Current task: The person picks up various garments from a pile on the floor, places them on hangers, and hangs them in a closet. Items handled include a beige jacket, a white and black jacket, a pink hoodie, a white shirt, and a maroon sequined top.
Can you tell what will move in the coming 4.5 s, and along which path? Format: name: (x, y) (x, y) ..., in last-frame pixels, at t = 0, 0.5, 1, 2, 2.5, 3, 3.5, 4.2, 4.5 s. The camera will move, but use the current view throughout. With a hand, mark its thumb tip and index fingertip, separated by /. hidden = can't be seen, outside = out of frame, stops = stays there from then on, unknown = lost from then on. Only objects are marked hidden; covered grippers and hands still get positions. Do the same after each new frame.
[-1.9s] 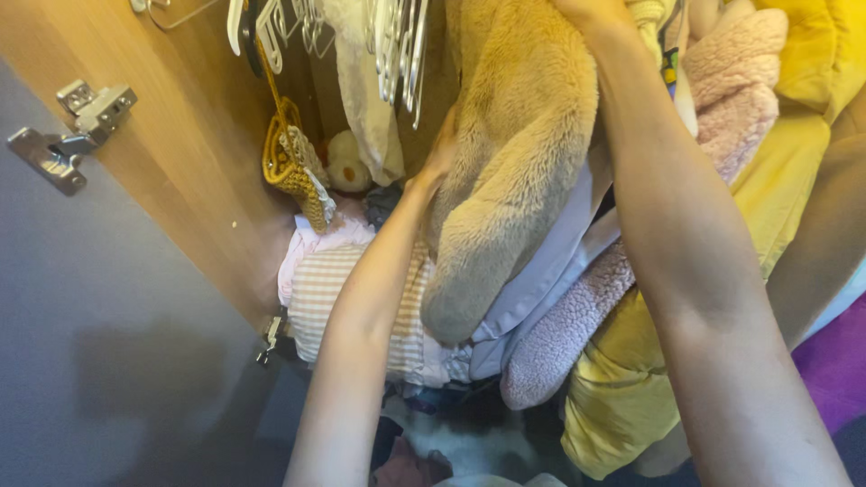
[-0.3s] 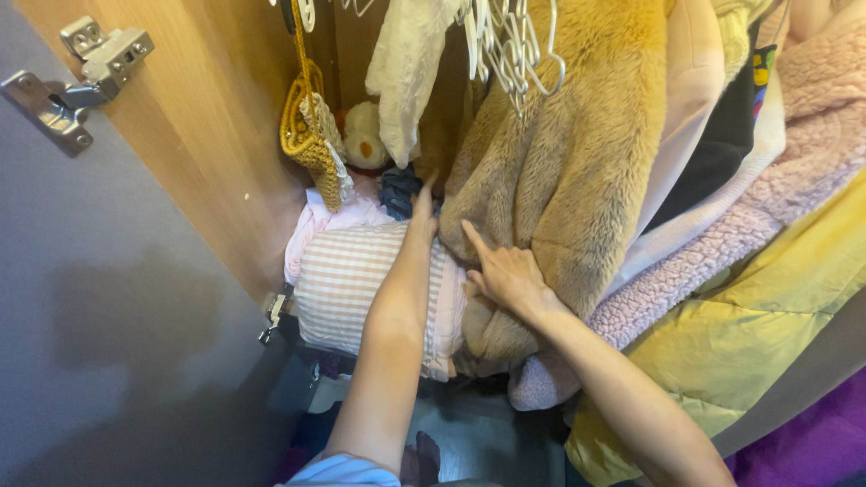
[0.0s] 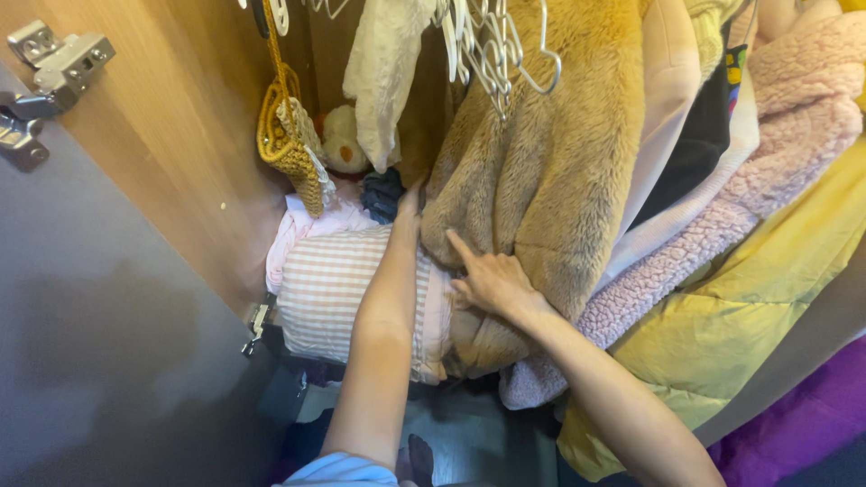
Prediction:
tan fuzzy jacket: (539, 176) (534, 177) (528, 207) (519, 246) (513, 250) (514, 248) (514, 245) (519, 241) (511, 232)
left hand: (425, 172)/(434, 176) (407, 241)/(412, 231) (392, 279)/(410, 274) (411, 304)/(421, 303) (417, 303)/(416, 334) (423, 308)/(415, 330) (438, 319)/(436, 319) (442, 326)/(435, 315) (428, 320)/(434, 320)
right hand: (457, 285)/(456, 228) (424, 304)/(435, 312) (468, 300)/(452, 294) (443, 339)/(438, 333) (444, 344)/(439, 337) (449, 342)/(442, 339) (459, 340)/(452, 336) (461, 319)/(457, 315) (446, 322)/(448, 314)

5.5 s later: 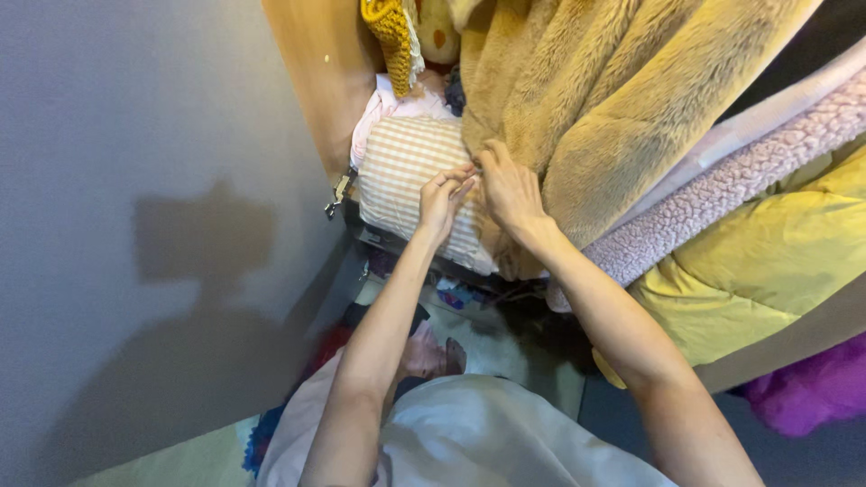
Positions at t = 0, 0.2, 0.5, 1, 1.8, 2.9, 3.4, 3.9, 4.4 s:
tan fuzzy jacket: (602, 108) (621, 93) (644, 88) (648, 88) (616, 103) (621, 98) (612, 104) (630, 106) (553, 76)
left hand: (459, 182)/(465, 174) (468, 174)/(473, 165) (481, 137)/(488, 136) (536, 175)/(525, 146) (472, 172)/(480, 170) (453, 185)/(462, 182) (457, 178)/(461, 178) (474, 141)/(456, 133) outside
right hand: (485, 178)/(481, 161) (498, 168)/(502, 154) (526, 182)/(537, 152) (546, 176)/(570, 163) (474, 202)/(480, 184) (479, 160)/(490, 161) outside outside outside

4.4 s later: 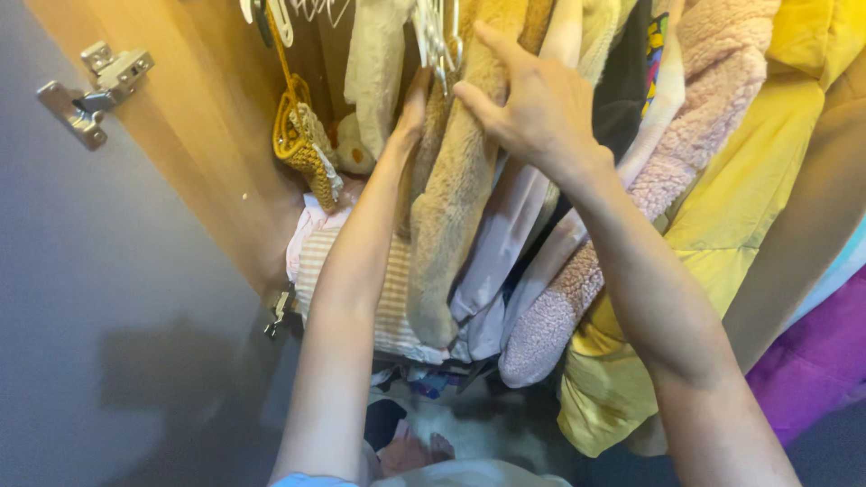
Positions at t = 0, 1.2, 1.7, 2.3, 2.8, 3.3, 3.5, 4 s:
tan fuzzy jacket: (460, 169) (491, 197) (495, 212) (448, 253) stops
left hand: (427, 63)/(452, 59) (441, 231)/(459, 230) (376, 334)/(391, 327) outside outside outside outside outside
right hand: (465, 87)/(489, 25) (440, 260)/(474, 237) (415, 338)/(455, 314) (425, 417)/(430, 398) outside outside outside outside

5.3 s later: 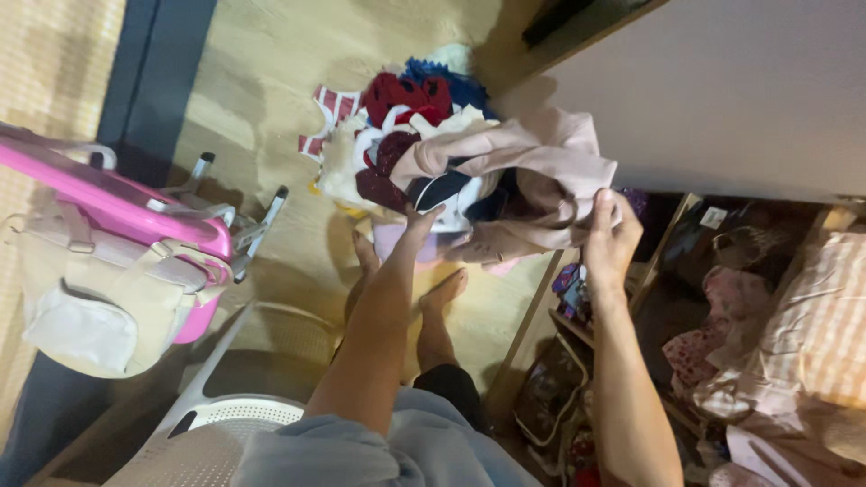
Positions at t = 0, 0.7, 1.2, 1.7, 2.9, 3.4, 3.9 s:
pinkish beige jacket: (528, 176) (579, 208) (749, 228) (625, 218) (441, 155) (430, 166) (427, 160)
white and black jacket: (447, 193) (447, 193) (447, 193) (447, 193) (447, 193) (488, 224) (550, 263)
left hand: (450, 203)/(415, 197) (527, 165)/(527, 144) (636, 36)/outside unknown
right hand: (604, 193)/(592, 195) (752, 213)/(715, 221) outside (833, 191)/(770, 219) (477, 246)/(475, 247) (466, 241)/(469, 239) (538, 288)/(539, 281)

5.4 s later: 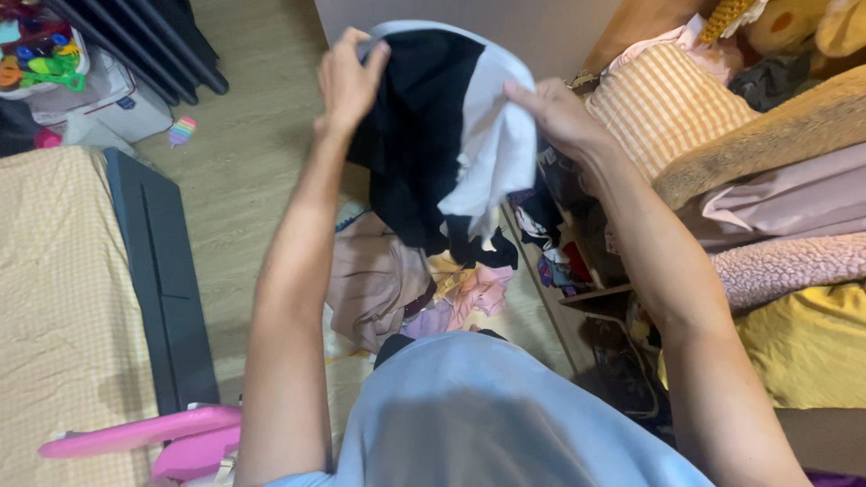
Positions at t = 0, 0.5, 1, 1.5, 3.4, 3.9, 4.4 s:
white and black jacket: (440, 135) (493, 154) (528, 169) (525, 187) (662, 99) (611, 110) (571, 115)
white wire hanger: hidden hidden hidden hidden hidden (781, 119) (667, 195)
left hand: (384, 46)/(367, 37) (477, 174)/(445, 143) (426, 65)/(424, 77) (488, 109)/(485, 101) outside (683, 4)/(678, 3) (624, 24)/(624, 20)
right hand: (510, 95)/(507, 121) (572, 12)/(553, 21) (722, 50)/(707, 48) (694, 118)/(680, 120) unknown

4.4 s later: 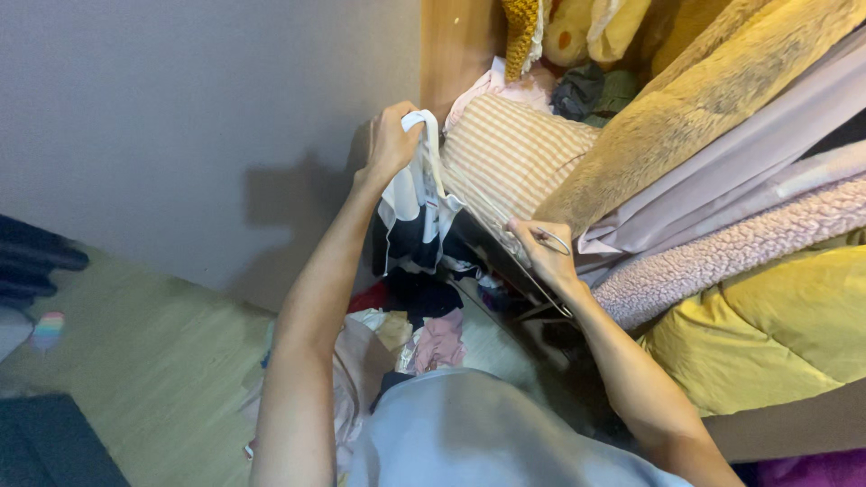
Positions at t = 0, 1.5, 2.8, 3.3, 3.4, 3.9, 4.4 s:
white and black jacket: (417, 210) (383, 224) (546, 219) (592, 179) (596, 171) (577, 151) (546, 181)
white wire hanger: (530, 260) (400, 162) (568, 81) (690, 31) (698, 17) (666, 6) (602, 70)
left hand: (420, 123)/(418, 117) (373, 157)/(350, 139) (546, 72)/(538, 63) (639, 49)/(641, 29) (643, 48)/(644, 23) (621, 33)/(623, 5) (587, 93)/(584, 58)
right hand: (511, 220)/(507, 221) (510, 164)/(509, 179) (631, 168)/(622, 162) (734, 129)/(725, 127) (735, 113)/(725, 116) (714, 90)/(702, 93) (654, 136)/(640, 137)

